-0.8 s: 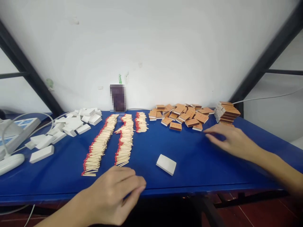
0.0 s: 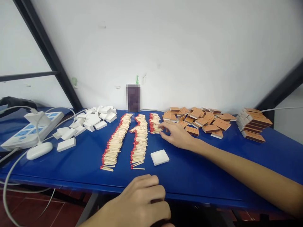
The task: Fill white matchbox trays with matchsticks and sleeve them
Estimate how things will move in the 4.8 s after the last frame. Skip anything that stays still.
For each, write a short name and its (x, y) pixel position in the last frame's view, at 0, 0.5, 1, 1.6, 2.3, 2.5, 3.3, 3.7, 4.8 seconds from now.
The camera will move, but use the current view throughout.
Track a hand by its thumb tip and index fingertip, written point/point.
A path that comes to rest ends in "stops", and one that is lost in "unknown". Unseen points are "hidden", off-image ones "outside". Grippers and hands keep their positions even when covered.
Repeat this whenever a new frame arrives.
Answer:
left hand: (176, 220)/(164, 218) (180, 226)/(164, 218) outside outside outside outside (162, 195)/(168, 187) (165, 194)/(171, 180) (166, 194)/(170, 177)
right hand: (161, 132)/(159, 129) (160, 133)/(156, 131) (159, 133)/(154, 131) (159, 138)/(156, 139) (161, 138)/(158, 140) (161, 138)/(157, 139) (163, 137)/(158, 137) (164, 137)/(158, 138) (164, 145)/(159, 146)

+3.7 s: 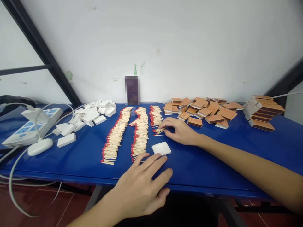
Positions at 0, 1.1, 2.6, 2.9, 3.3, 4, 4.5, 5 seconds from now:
right hand: (165, 130)/(158, 131) (165, 137)/(160, 139) (164, 134)/(160, 136) (165, 135)/(161, 137) (165, 134)/(160, 135) stops

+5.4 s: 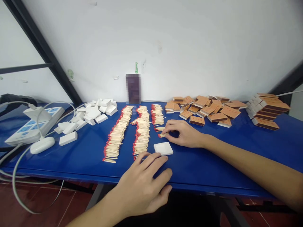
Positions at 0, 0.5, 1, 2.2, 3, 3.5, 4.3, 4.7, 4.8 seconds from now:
right hand: (166, 135)/(161, 137) (164, 137)/(160, 138) (167, 130)/(163, 132) (167, 130)/(161, 131) (167, 130)/(160, 131) stops

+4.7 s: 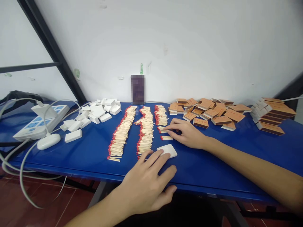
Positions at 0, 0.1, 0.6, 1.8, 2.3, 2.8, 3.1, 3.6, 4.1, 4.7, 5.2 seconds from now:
right hand: (168, 131)/(162, 130) (168, 131)/(163, 130) (168, 132)/(162, 131) (169, 131)/(163, 131) (168, 131)/(163, 131) (167, 131)/(163, 132) (167, 131)/(163, 132) (167, 132)/(164, 133) (166, 136)/(164, 134) (165, 138)/(163, 136) (165, 138)/(164, 137)

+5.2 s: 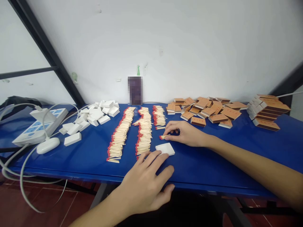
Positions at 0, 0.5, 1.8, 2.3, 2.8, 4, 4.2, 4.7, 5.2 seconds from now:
small bunch of red-tipped matchsticks: (165, 137) (165, 137) (166, 137) (165, 149) stops
left hand: (171, 184)/(173, 170) (171, 184)/(173, 170) (172, 188)/(174, 180) (173, 188)/(174, 180) (173, 188)/(174, 180) (171, 183)/(172, 174) (170, 181)/(172, 172) (169, 178)/(170, 167) (170, 178)/(171, 169)
right hand: (164, 138)/(163, 137) (164, 138)/(162, 138) (167, 138)/(163, 140) (166, 151)/(162, 151) (164, 154)/(161, 153) (166, 155)/(161, 154) (168, 140)/(162, 140) (169, 138)/(171, 141) (166, 145)/(169, 146)

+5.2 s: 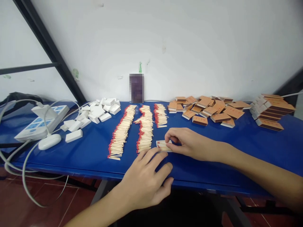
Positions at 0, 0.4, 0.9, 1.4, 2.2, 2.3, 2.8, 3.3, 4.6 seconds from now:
left hand: (170, 176)/(172, 167) (172, 183)/(173, 176) (173, 184)/(173, 175) (173, 183)/(173, 175) (173, 183)/(173, 174) (173, 183)/(173, 174) (172, 182)/(173, 174) (172, 184)/(175, 176) (172, 182)/(174, 168)
right hand: (167, 143)/(170, 145) (166, 147)/(167, 141) (168, 150)/(162, 141) (167, 154)/(157, 150) (170, 150)/(158, 140) (170, 149)/(158, 140) (170, 157)/(168, 159) (169, 144)/(170, 144) (171, 144)/(169, 142)

